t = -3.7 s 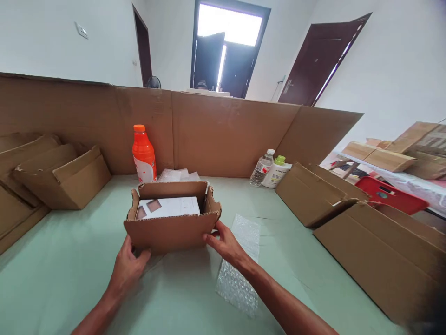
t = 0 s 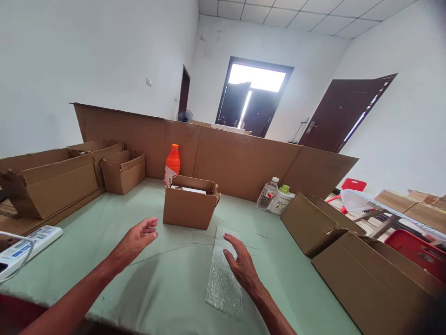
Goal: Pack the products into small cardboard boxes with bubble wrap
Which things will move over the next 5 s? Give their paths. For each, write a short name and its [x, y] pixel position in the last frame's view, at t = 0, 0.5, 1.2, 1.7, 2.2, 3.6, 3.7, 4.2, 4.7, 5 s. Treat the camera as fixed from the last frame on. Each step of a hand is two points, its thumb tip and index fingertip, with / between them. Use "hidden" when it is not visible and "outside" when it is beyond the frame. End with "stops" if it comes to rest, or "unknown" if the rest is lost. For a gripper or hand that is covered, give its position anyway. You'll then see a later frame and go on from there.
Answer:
bubble wrap sheet: [225, 272] [225, 272] [225, 272] [217, 280] [221, 287] [211, 311] [209, 311] [206, 290] [203, 269] [194, 267]
left hand: [159, 231]/[161, 221] [171, 207]/[165, 198] [158, 256]/[164, 243] [191, 293]/[201, 260] [202, 283]/[209, 263] [198, 286]/[206, 271] [196, 287]/[205, 268] [190, 291]/[200, 258] [186, 275]/[191, 241] [184, 267]/[194, 254]
right hand: [226, 250]/[222, 237] [206, 220]/[207, 208] [236, 325]/[226, 288] [220, 291]/[217, 303] [233, 299]/[228, 284] [219, 303]/[221, 286] [220, 307]/[220, 299] [210, 290]/[214, 260] [205, 258]/[204, 262] [201, 261]/[201, 243]

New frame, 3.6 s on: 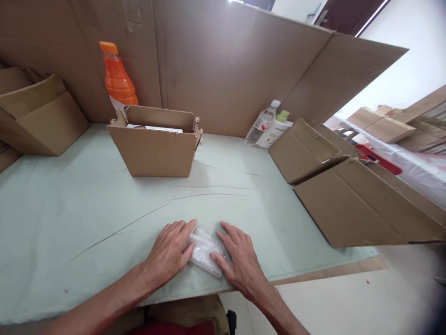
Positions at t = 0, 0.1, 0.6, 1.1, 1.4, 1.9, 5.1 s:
bubble wrap sheet: [206, 252] [203, 253] [199, 239] [193, 223] [183, 224] [202, 122] hidden
left hand: [188, 242]/[197, 224] [187, 245]/[195, 223] [180, 251]/[188, 214] [172, 240]/[172, 202] [168, 234]/[179, 215] [134, 178]/[130, 163] [128, 184]/[119, 164]
right hand: [213, 251]/[214, 235] [215, 254]/[213, 247] [202, 248]/[204, 217] [192, 223]/[192, 225] [186, 230]/[185, 203] [200, 100]/[203, 104] [205, 154]/[207, 152]

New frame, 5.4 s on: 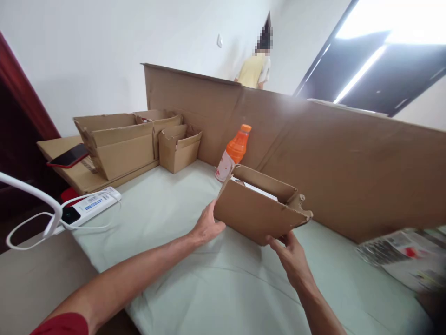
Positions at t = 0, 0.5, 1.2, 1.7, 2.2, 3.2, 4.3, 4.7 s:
small cardboard box with white product carton: [259, 207] [172, 178] [150, 171] stops
left hand: [220, 222]/[216, 199] [154, 224]/[143, 205] [139, 211]/[131, 198] [178, 256]/[180, 244] [232, 252]/[230, 239] [232, 263]/[233, 255] [200, 268]/[203, 238] [221, 260]/[217, 237]
right hand: [266, 233]/[269, 226] [189, 192]/[193, 184] [161, 197]/[158, 189] [176, 302]/[177, 270] unknown

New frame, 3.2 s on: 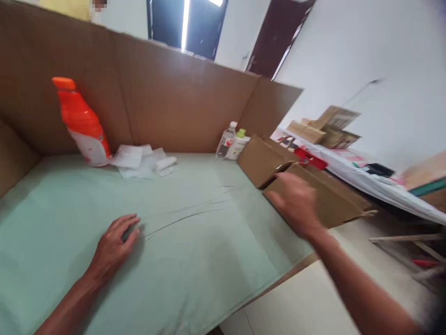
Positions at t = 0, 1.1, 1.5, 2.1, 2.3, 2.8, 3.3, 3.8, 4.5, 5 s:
small cardboard box with white product carton: [324, 197] [324, 197] [147, 208] [124, 184] [123, 186] [121, 195] [135, 187] stops
curled bubble wrap sheet: [166, 165] [166, 165] [166, 165] [175, 178] [179, 183] [191, 200] [193, 201] [203, 219] [182, 283] [186, 277]
left hand: [138, 232]/[140, 223] [88, 278]/[83, 244] [118, 243]/[110, 226] [102, 234]/[90, 223] [103, 233]/[92, 222] [94, 230]/[88, 224] [102, 227]/[89, 209] [78, 228]/[59, 213] [155, 310]/[165, 280] [160, 297]/[167, 263]
right hand: [268, 192]/[269, 183] [226, 216]/[219, 211] [194, 208]/[183, 209] [166, 166]/[161, 159] [177, 164]/[171, 162] [190, 211]/[188, 197] [191, 185]/[194, 181] [209, 228]/[208, 226] [198, 290]/[182, 285] outside/[199, 312]

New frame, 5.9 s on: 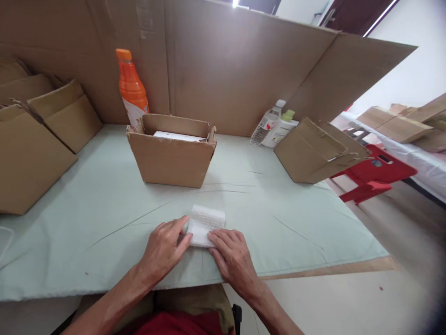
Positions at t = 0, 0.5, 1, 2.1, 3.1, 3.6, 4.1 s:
small cardboard box with white product carton: [173, 152] [173, 152] [173, 152] [176, 156] [181, 153] [160, 167] [99, 136]
curled bubble wrap sheet: [206, 227] [195, 248] [193, 234] [151, 125] hidden hidden hidden
left hand: [186, 234]/[190, 221] [191, 252]/[181, 225] [186, 242]/[188, 232] [152, 182]/[142, 159] [152, 181]/[144, 162] [160, 229]/[135, 203] [126, 185]/[113, 163]
right hand: [214, 247]/[206, 238] [205, 254]/[201, 246] [203, 238]/[202, 240] [148, 125]/[150, 127] [214, 184]/[221, 173] [184, 177]/[189, 162] [130, 163]/[125, 144]

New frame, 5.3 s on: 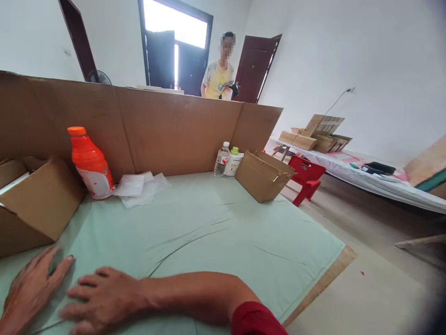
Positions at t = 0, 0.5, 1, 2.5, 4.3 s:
small cardboard box with purple tissue packs: [263, 176] [264, 175] [255, 187] [122, 234] hidden
folded bubble wrap sheet: [132, 185] [132, 185] [132, 185] [134, 181] [221, 226]
right hand: [71, 322]/[71, 316] [253, 177]/[254, 166] [256, 187]/[253, 188] [147, 189]/[138, 189] [215, 223]/[218, 228]

